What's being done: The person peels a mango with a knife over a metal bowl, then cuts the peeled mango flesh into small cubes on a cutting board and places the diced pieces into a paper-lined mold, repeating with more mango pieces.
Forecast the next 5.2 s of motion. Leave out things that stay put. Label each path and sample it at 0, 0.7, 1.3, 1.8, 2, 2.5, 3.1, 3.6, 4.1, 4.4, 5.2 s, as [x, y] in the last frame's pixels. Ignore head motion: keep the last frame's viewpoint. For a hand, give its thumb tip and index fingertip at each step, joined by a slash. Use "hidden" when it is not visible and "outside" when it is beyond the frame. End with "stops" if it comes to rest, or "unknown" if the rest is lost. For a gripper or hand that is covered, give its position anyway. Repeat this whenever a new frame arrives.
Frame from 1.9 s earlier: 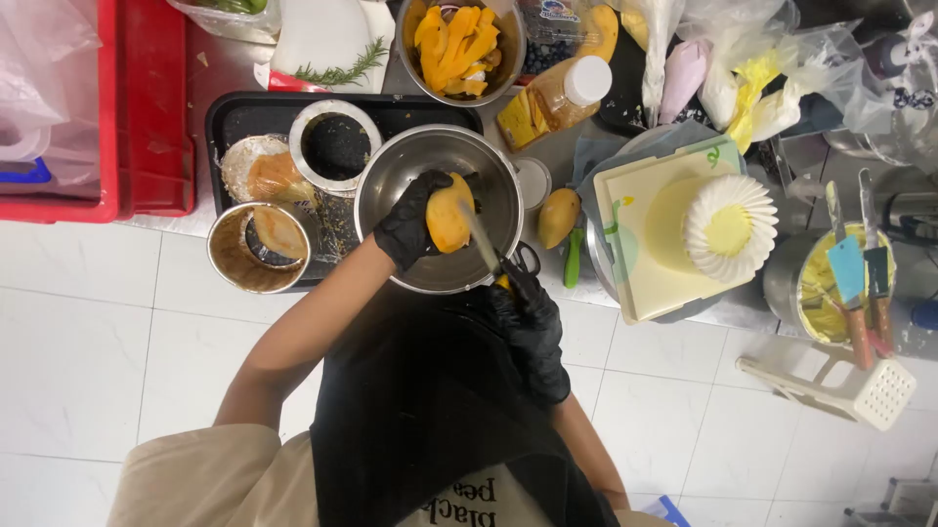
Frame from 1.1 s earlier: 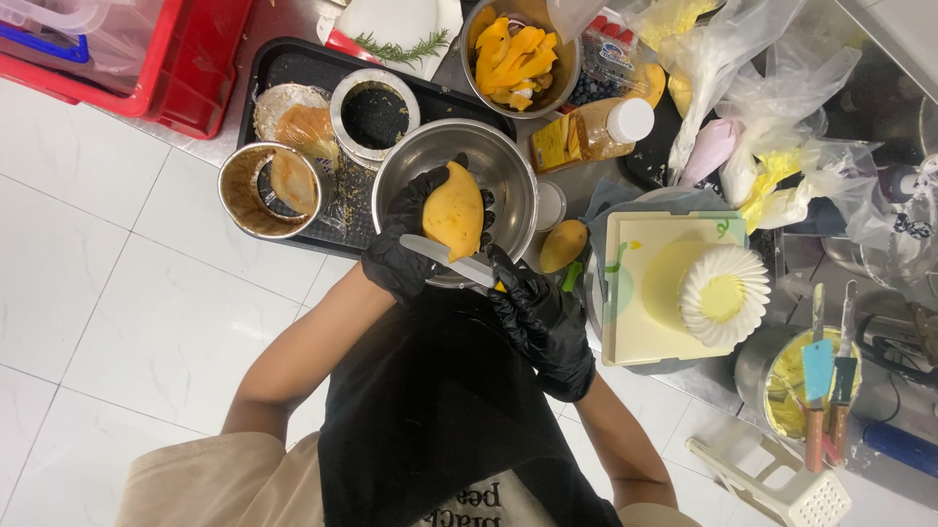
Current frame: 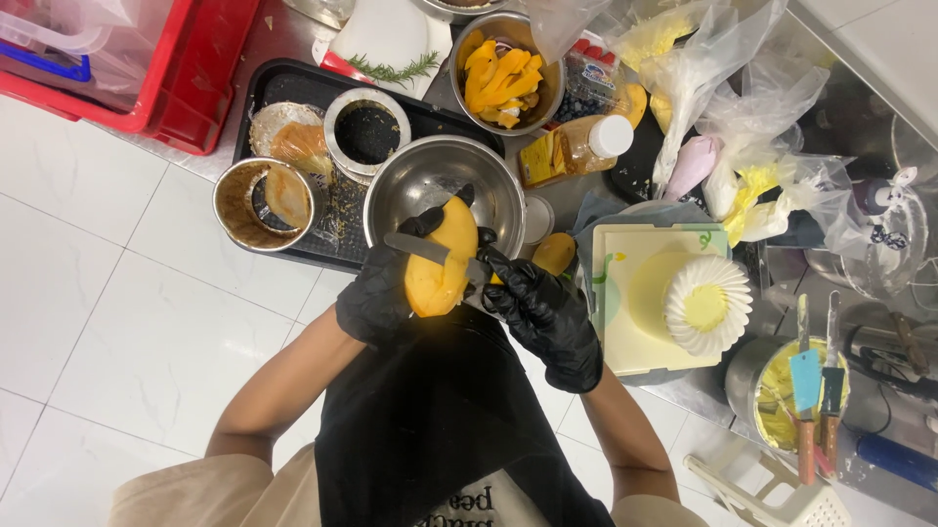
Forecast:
mango: [440, 261] [422, 278] [414, 253] [370, 221] [375, 227] [401, 205] [418, 224] [424, 239] [411, 245] [426, 266] [389, 222]
yellow-handled knife: [462, 265] [469, 253] [469, 231] [490, 219] [505, 195] [442, 272] [437, 263] [442, 249] [453, 235] [454, 211] [500, 114]
strip of mango peel: hidden [443, 237] [468, 230] [458, 207] stops
left hand: [437, 210]/[471, 220] [438, 225]/[468, 236] [413, 212]/[445, 197] [339, 179]/[385, 171] [337, 183]/[389, 177] [364, 168]/[403, 153] [403, 197]/[430, 186] [400, 202]/[436, 190] [390, 203]/[438, 192] [387, 191]/[434, 182] [365, 172]/[400, 164]
right hand: [493, 290]/[495, 258] [496, 281]/[493, 241] [494, 252]/[473, 234] [499, 254]/[493, 226] [508, 237]/[510, 203] [463, 299]/[463, 264] [463, 285]/[460, 243] [475, 280]/[473, 246] [483, 266]/[479, 230] [494, 254]/[495, 207] [504, 149]/[493, 132]

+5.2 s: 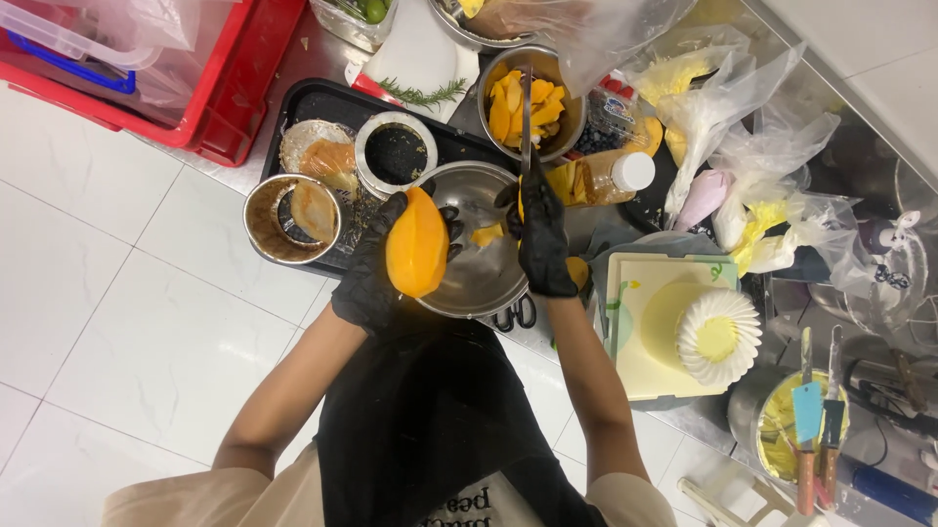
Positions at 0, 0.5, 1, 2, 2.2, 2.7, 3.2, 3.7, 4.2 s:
mango: [416, 244] [434, 232] [451, 256] [429, 259] [417, 262] [424, 258] [410, 265] [422, 267] [425, 234]
yellow-handled knife: [526, 146] [458, 294] [468, 280] [519, 147] [539, 137] [475, 212] [468, 219] [562, 114] [449, 304]
strip of mango peel: [487, 233] [487, 233] [487, 233] [487, 233] [487, 233] [487, 233] [462, 255] hidden hidden
left hand: [397, 196]/[429, 189] [415, 190]/[447, 179] [421, 199]/[456, 191] [416, 210]/[451, 203] [403, 217]/[435, 211] [394, 213]/[435, 211] [387, 223]/[417, 221] [403, 223]/[447, 220] [411, 188]/[448, 181]
right hand: [529, 180]/[518, 162] [473, 314]/[487, 261] [489, 306]/[498, 261] [532, 134]/[515, 138] [542, 135]/[524, 135] [482, 237]/[493, 209] [473, 239]/[476, 233] [543, 148]/[550, 124] [472, 331]/[474, 297]

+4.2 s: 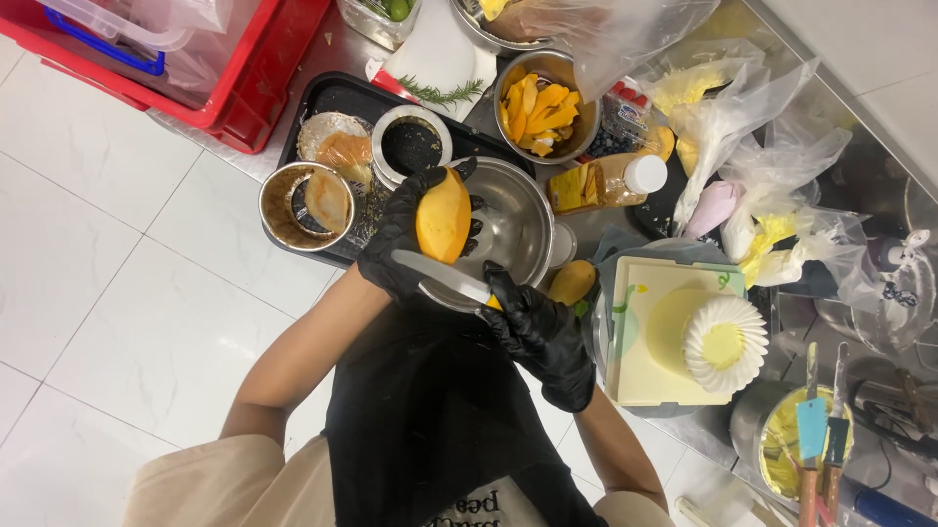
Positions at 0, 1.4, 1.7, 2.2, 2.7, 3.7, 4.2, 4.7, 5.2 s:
mango: [443, 217] [473, 288] [471, 288] [466, 294] [453, 272] [466, 257] [470, 286] [468, 292] [464, 275]
yellow-handled knife: [465, 284] [474, 285] [497, 278] [482, 245] [545, 157] [475, 294] [482, 281] [483, 267] [480, 230]
left hand: [432, 169]/[467, 165] [473, 241]/[510, 239] [462, 248]/[500, 243] [474, 249]/[493, 260] [456, 230]/[484, 230] [480, 247]/[495, 215] [480, 243]/[507, 235] [476, 253]/[500, 251] [481, 249]/[497, 242]
right hand: [485, 314]/[490, 277] [507, 323]/[514, 277] [522, 308]/[526, 268] [507, 307]/[506, 253] [555, 162]/[539, 175] [504, 318]/[508, 277] [511, 314]/[515, 273] [511, 304]/[516, 255] [510, 280]/[507, 259]

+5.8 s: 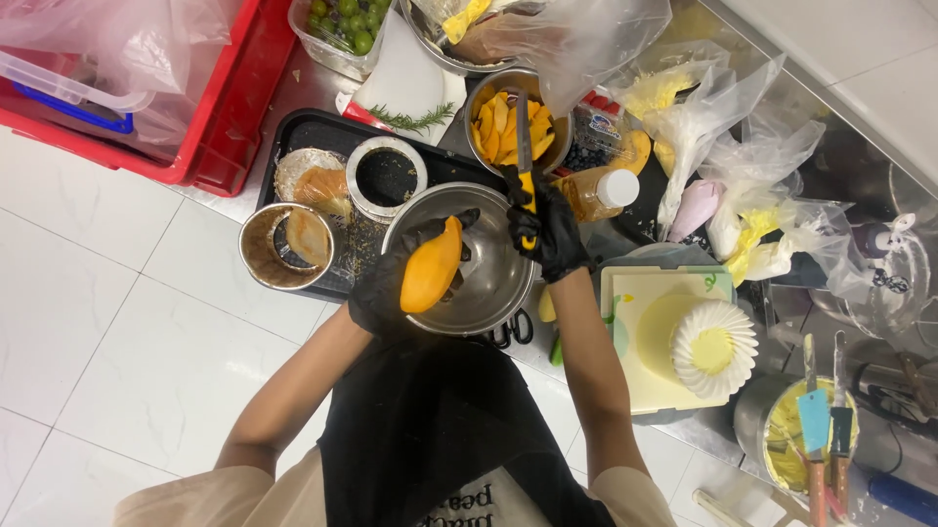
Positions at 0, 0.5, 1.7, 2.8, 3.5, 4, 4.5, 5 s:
mango: [431, 268] [424, 243] [461, 289] [455, 297] [451, 294] [444, 291] [445, 291] [436, 268]
yellow-handled knife: [525, 165] [452, 318] [473, 326] [490, 298] [493, 289] [493, 282] [493, 276] [528, 247]
left hand: [431, 226]/[461, 214] [412, 202]/[459, 188] [455, 244]/[494, 225] [439, 249]/[478, 247] [431, 245]/[476, 228] [435, 246]/[468, 241] [438, 255]/[464, 257] [435, 242]/[452, 221]
right hand: [536, 176]/[524, 186] [478, 347]/[478, 293] [491, 348]/[494, 319] [500, 324]/[507, 295] [495, 301]/[499, 270] [493, 298]/[498, 265] [495, 297]/[500, 265] [526, 278]/[544, 247]

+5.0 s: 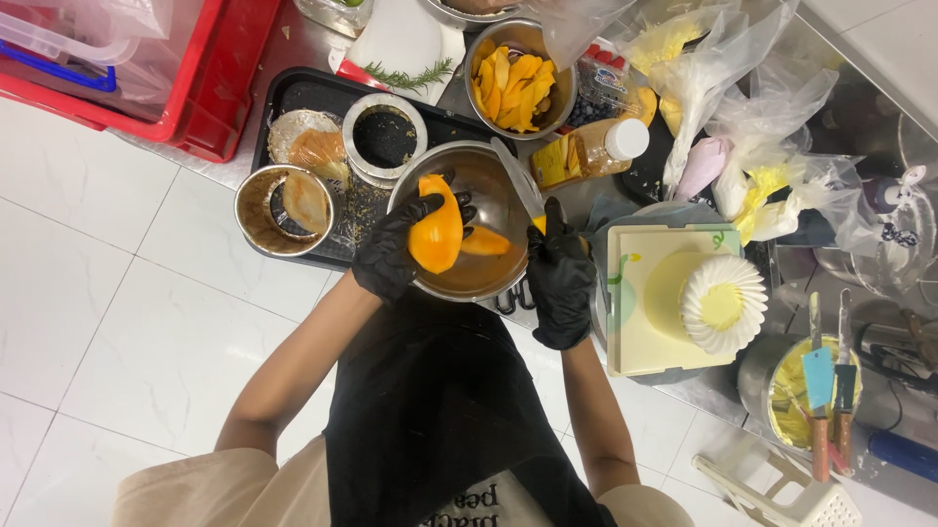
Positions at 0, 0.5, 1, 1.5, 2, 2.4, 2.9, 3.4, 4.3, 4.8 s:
mango: [435, 227] [457, 208] [466, 223] [474, 255] [463, 261] [461, 276] [426, 228] [456, 214] [461, 232] [470, 247]
yellow-handled knife: [531, 202] [484, 279] [485, 276] [471, 255] [489, 256] [493, 235] [487, 237] [480, 287] [470, 288] [457, 282]
narrow mango slice: hidden hidden hidden hidden hidden [500, 261] [474, 253] stops
left hand: [434, 198]/[451, 179] [445, 162]/[464, 170] [454, 188]/[474, 190] [468, 213]/[484, 221] [459, 222]/[476, 226] [460, 225]/[483, 222] [416, 179]/[456, 179] [450, 159]/[467, 173] [453, 180]/[471, 197] [458, 193]/[474, 206]
right hand: [529, 235]/[547, 200] [498, 306]/[505, 265] [502, 299]/[511, 256] [501, 286]/[505, 249] [505, 285]/[506, 243] [514, 267]/[513, 227] [492, 274]/[480, 255] [496, 313]/[506, 272] [492, 305]/[501, 264] [486, 297]/[493, 258]

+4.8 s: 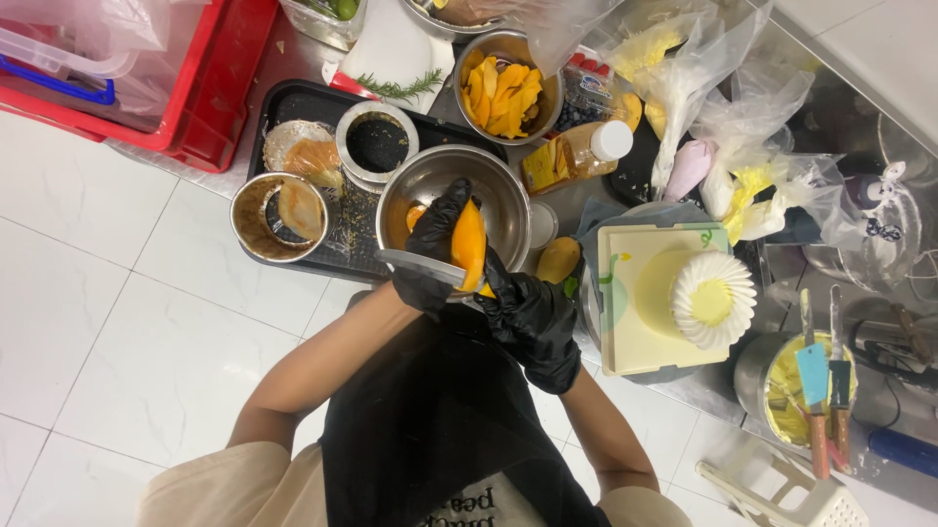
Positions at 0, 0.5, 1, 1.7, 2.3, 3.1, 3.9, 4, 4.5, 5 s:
mango: [467, 243] [452, 247] [451, 255] [446, 257] [443, 263] [452, 260] [495, 73] [498, 64] [504, 72] [504, 72]
yellow-handled knife: [456, 277] [465, 280] [466, 285] [463, 278] [464, 273] [481, 228] [543, 251] [553, 256] [535, 265] [529, 261]
wide oval mango slice: [415, 218] [415, 218] [415, 218] [415, 218] [415, 218] [415, 218] [415, 218] [415, 218] [455, 231] [448, 233]
narrow mango slice: hidden hidden hidden hidden hidden [482, 245] [472, 215] stops
left hand: [455, 190]/[470, 203] [445, 196]/[460, 203] [443, 200]/[460, 212] [444, 203]/[459, 221] [437, 202]/[456, 219] [445, 202]/[465, 206] [488, 46]/[500, 54] [504, 77]/[510, 81] [442, 228]/[458, 216] [435, 245]/[447, 225]
right hand: [484, 291]/[490, 251] [491, 297]/[494, 255] [488, 305]/[489, 260] [482, 297]/[483, 253] [486, 292]/[485, 248] [499, 257]/[498, 222] [539, 271]/[539, 253] [549, 278]/[546, 262] [541, 295]/[531, 288] [533, 295]/[521, 291]

